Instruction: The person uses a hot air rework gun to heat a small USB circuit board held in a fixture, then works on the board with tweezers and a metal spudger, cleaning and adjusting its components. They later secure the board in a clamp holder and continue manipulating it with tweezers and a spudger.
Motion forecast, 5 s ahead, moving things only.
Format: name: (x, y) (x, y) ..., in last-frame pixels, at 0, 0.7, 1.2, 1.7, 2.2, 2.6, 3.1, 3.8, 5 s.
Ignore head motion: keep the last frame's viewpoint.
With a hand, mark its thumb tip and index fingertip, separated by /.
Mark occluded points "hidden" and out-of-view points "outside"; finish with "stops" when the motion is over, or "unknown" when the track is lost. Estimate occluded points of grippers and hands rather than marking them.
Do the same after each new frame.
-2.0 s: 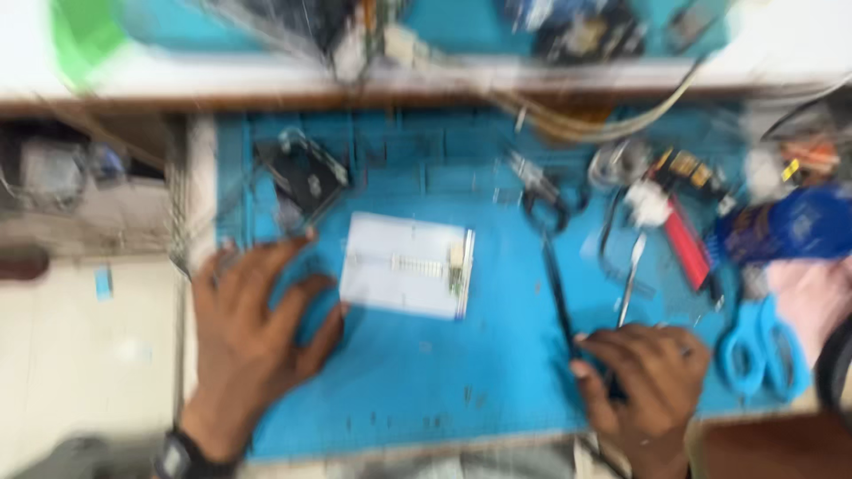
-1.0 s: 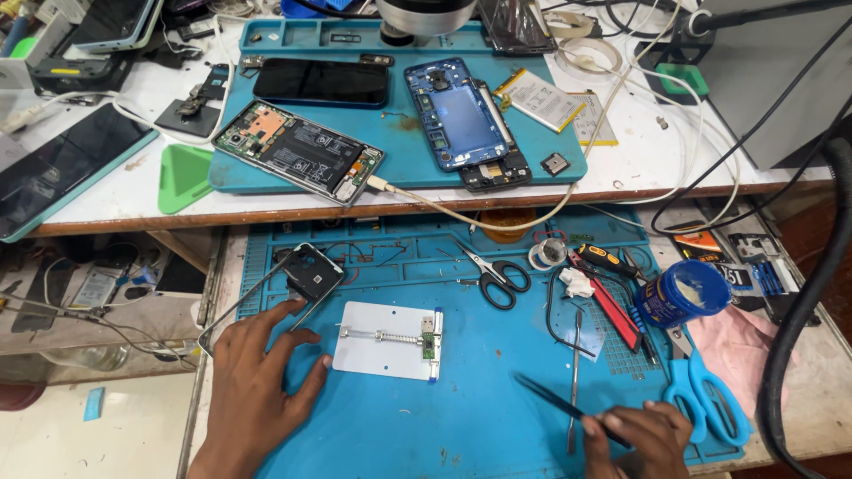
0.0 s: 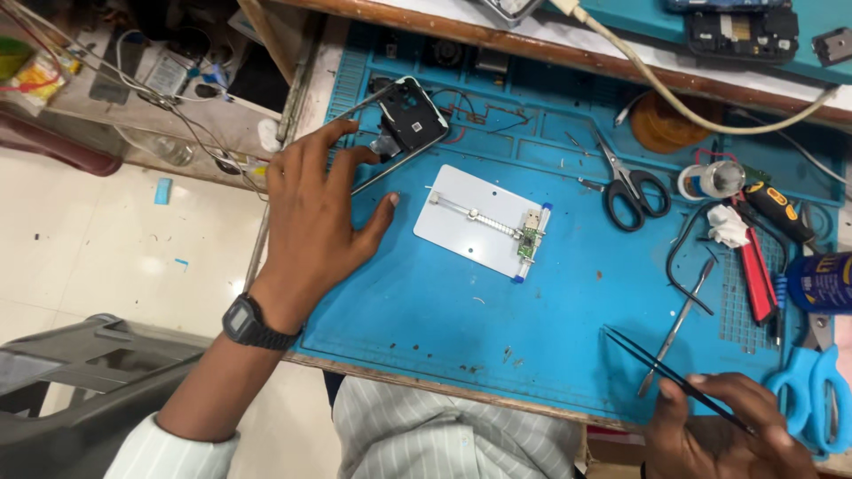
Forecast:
black tweezers: (679, 381) (666, 377) (610, 405) (643, 463) outside outside (691, 420) (630, 279) (626, 280)
metal spudger: (676, 327) (676, 327) (676, 327) (676, 327) (754, 373) outside (480, 125) (458, 147) (472, 165)
left hand: (388, 200)/(371, 160) (608, 253)/(620, 235) (757, 277)/(791, 278) (692, 331)/(680, 331) (735, 343)/(739, 339) outside (481, 181)/(466, 137) (470, 171)/(465, 167) (481, 186)/(479, 180)
right hand: (663, 375)/(763, 408) (619, 350)/(652, 349) (585, 372)/(615, 367) (619, 422)/(630, 422) (638, 461)/(651, 461) (638, 450)/(655, 448) (667, 398)/(684, 388) (618, 271)/(608, 261) (607, 270)/(599, 263)

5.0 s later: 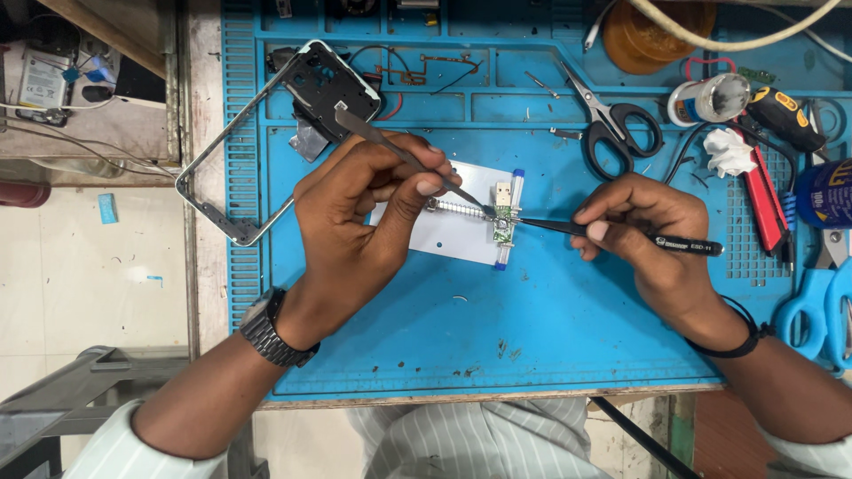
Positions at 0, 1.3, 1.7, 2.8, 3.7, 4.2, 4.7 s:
black tweezers: (620, 236) (615, 278) (589, 303) (584, 292) (601, 329) (597, 331) (603, 324)
metal spudger: (413, 162) (272, 123) (322, 286) (371, 328) (361, 367) stops
small green USB circuit board: (502, 214) (477, 272) (435, 308) (448, 310) (450, 321) (450, 321) (458, 316)
left hand: (433, 176)/(429, 167) (315, 132)/(304, 114) (332, 282)/(315, 265) (394, 325)/(377, 315) (381, 352)/(377, 348) (385, 354)/(366, 357) (385, 353)/(363, 355)
right hand: (598, 226)/(588, 220) (593, 271)/(588, 263) (562, 302)/(556, 293) (566, 292)/(555, 283) (568, 332)/(563, 316) (557, 333)/(552, 317) (561, 322)/(540, 304)

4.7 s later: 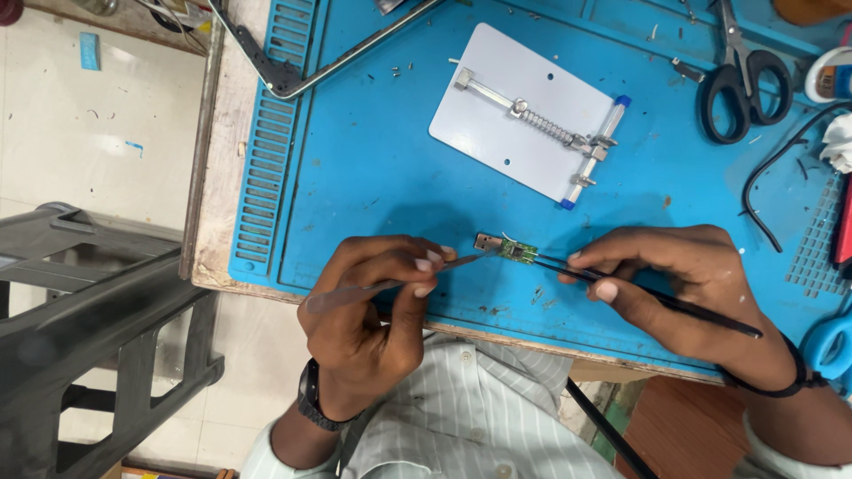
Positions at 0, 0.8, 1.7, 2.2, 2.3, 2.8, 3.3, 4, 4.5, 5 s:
black tweezers: (647, 295) (633, 293) (638, 278) (638, 274) (639, 271) (643, 274) (641, 296) (625, 313) (641, 290) (642, 287)
metal spudger: (399, 279) (409, 278) (404, 264) (408, 260) (409, 259) (403, 270) (402, 273) (403, 259) (402, 265) (404, 268)
left hand: (420, 265)/(399, 261) (447, 270)/(434, 259) (436, 250)/(430, 253) (445, 246)/(440, 246) (448, 243)/(439, 246) (440, 253)/(430, 259) (439, 253)/(434, 265) (436, 249)/(428, 258) stops
right hand: (599, 284)/(582, 260) (584, 284)/(568, 264) (591, 273)/(578, 262) (596, 273)/(595, 276) (596, 269)/(594, 274) (597, 269)/(598, 278) (589, 285)/(603, 286) (575, 302)/(602, 284) (596, 280)/(601, 283) (596, 275)/(599, 279)

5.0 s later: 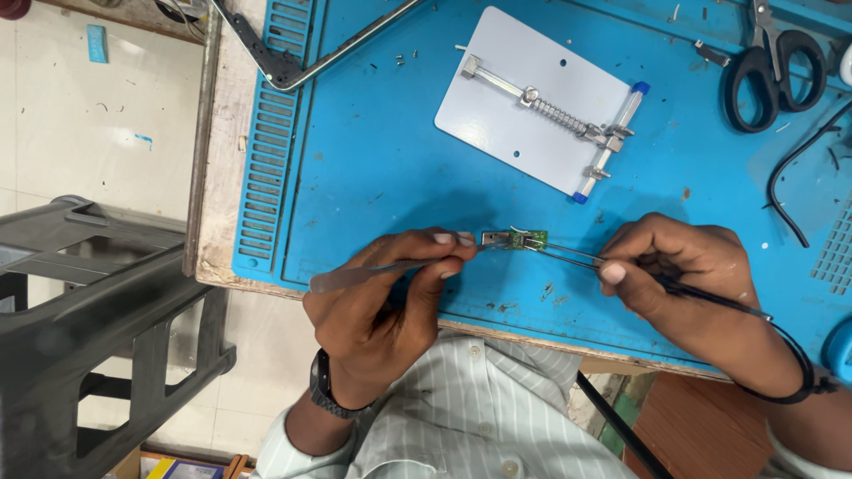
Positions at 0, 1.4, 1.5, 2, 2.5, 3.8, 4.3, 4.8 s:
black tweezers: (658, 283) (644, 283) (644, 282) (635, 294) (646, 303) (636, 277) (650, 271) (627, 270)
metal spudger: (409, 265) (411, 280) (411, 279) (411, 278) (395, 290) (363, 300) stops
tiny white wire piece: (516, 230) (516, 230) (516, 230) (516, 230) (516, 230) (520, 224) (523, 207) (523, 207)
left hand: (443, 247)/(437, 251) (439, 260)/(443, 256) (439, 259)/(444, 254) (445, 256)/(443, 249) (433, 264)/(425, 258) (393, 287)/(400, 282) stops
right hand: (609, 270)/(612, 274) (602, 280)/(601, 275) (602, 280)/(600, 275) (592, 295)/(600, 284) (593, 292)/(613, 280) (596, 269)/(590, 255) (612, 257)/(608, 243) (583, 271)/(594, 240)

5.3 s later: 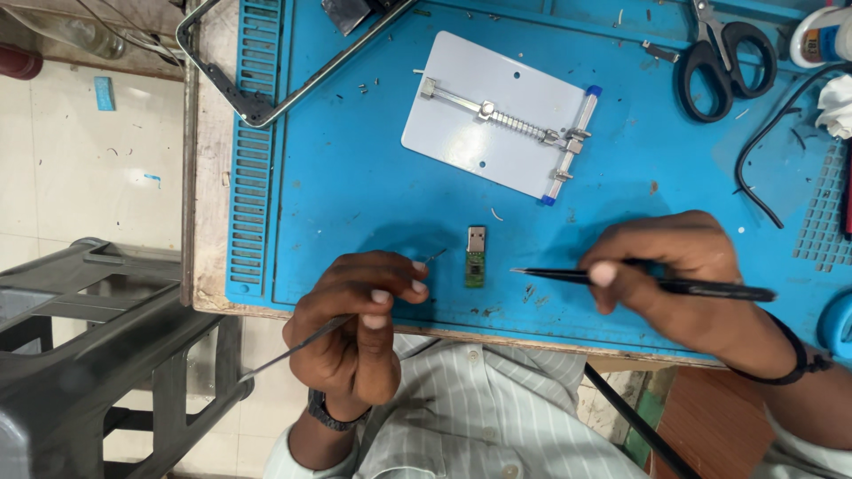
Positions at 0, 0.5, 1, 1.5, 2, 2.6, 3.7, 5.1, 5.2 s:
black tweezers: (643, 283) (614, 302) (585, 312) (594, 313) (593, 320) (573, 340) (595, 349) (667, 280) (675, 279)
metal spudger: (343, 319) (344, 323) (352, 315) (373, 307) (356, 317) (331, 338) (365, 334) (353, 309) (354, 310)
small green USB circuit board: (475, 257) (475, 257) (459, 269) (478, 266) (485, 261) (483, 269) (462, 271) (500, 247) (500, 247)
left hand: (376, 301)/(380, 296) (375, 304)/(401, 278) (382, 300)/(402, 280) (420, 294)/(417, 276) (393, 300)/(402, 284) (352, 338)/(375, 304) (410, 325)/(420, 302) (390, 292)/(402, 279) (392, 293)/(404, 279)
right hand: (590, 265)/(589, 277) (568, 289)/(579, 265) (544, 312)/(544, 283) (550, 310)/(548, 284) (555, 301)/(559, 289) (540, 322)/(544, 305) (558, 337)/(555, 319) (607, 278)/(596, 256) (614, 277)/(608, 256)

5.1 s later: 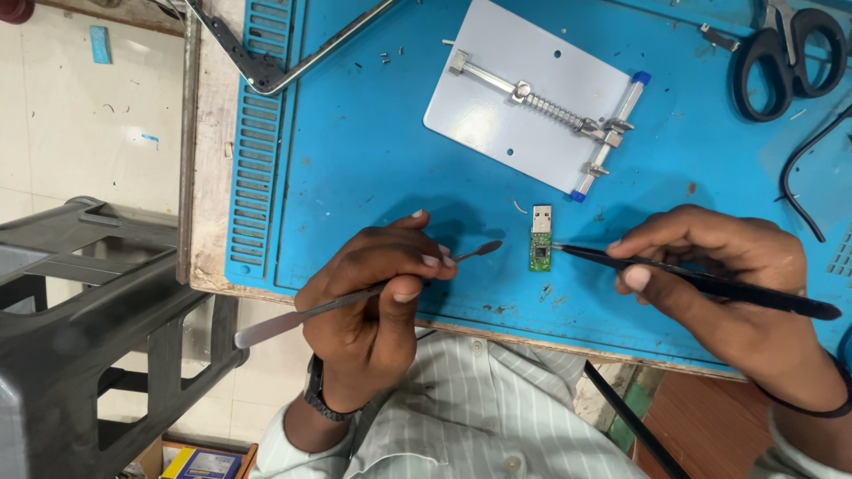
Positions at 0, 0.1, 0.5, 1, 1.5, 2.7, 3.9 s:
black tweezers: (695, 279) (703, 279) (694, 302) (681, 310) (668, 313) (657, 302) (632, 326)
metal spudger: (373, 291) (374, 293) (374, 295) (378, 294) (381, 296) (386, 293) (396, 286)
left hand: (415, 276)/(424, 262) (416, 277)/(426, 263) (418, 281)/(428, 265) (422, 282)/(431, 266) (425, 283)/(433, 270) (431, 282)/(436, 265) (441, 270)/(445, 259)
right hand: (631, 273)/(621, 250) (638, 273)/(634, 251) (630, 290)/(625, 271) (621, 301)/(612, 278) (611, 306)/(606, 276) (605, 295)/(603, 266) (589, 306)/(593, 287)

